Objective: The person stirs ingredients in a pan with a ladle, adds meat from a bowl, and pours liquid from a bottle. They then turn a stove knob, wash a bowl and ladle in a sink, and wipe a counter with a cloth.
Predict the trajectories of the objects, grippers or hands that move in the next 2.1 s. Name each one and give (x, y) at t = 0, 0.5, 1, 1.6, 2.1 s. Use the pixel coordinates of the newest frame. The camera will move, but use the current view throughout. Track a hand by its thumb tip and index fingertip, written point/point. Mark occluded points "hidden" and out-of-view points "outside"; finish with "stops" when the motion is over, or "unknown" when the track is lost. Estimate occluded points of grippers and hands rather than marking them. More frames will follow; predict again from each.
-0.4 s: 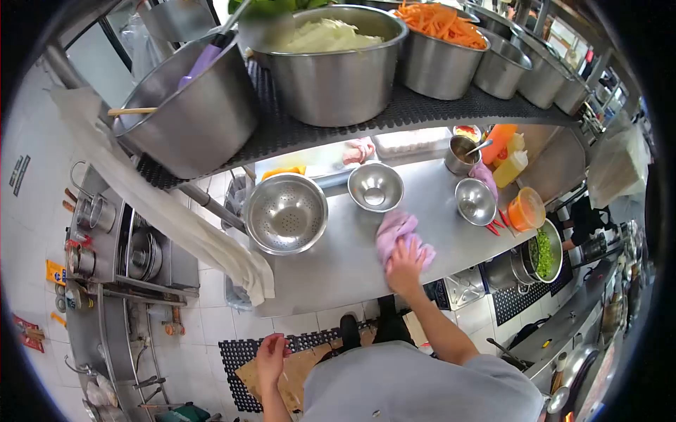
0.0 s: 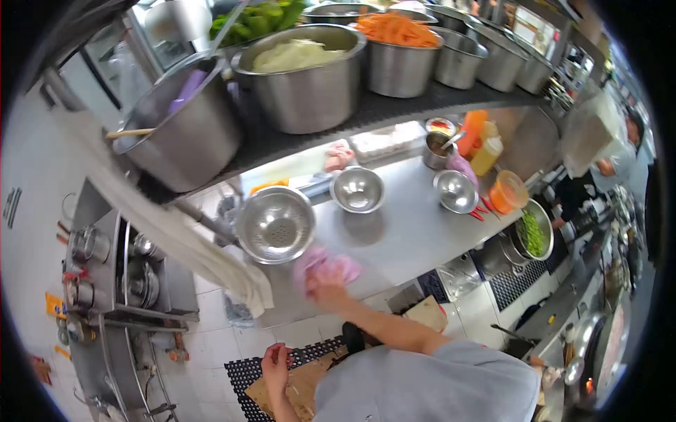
pink cleaning cloth: (324, 269) (451, 231) (377, 250) (612, 325) hidden
left hand: (283, 348)/(284, 345) (322, 336)/(322, 334) (373, 315)/(371, 311) (388, 324)/(387, 320) (370, 338)/(372, 335)
right hand: (311, 297)/(308, 280) (461, 249)/(464, 234) (385, 259)/(384, 240) (598, 370)/(605, 369) unknown

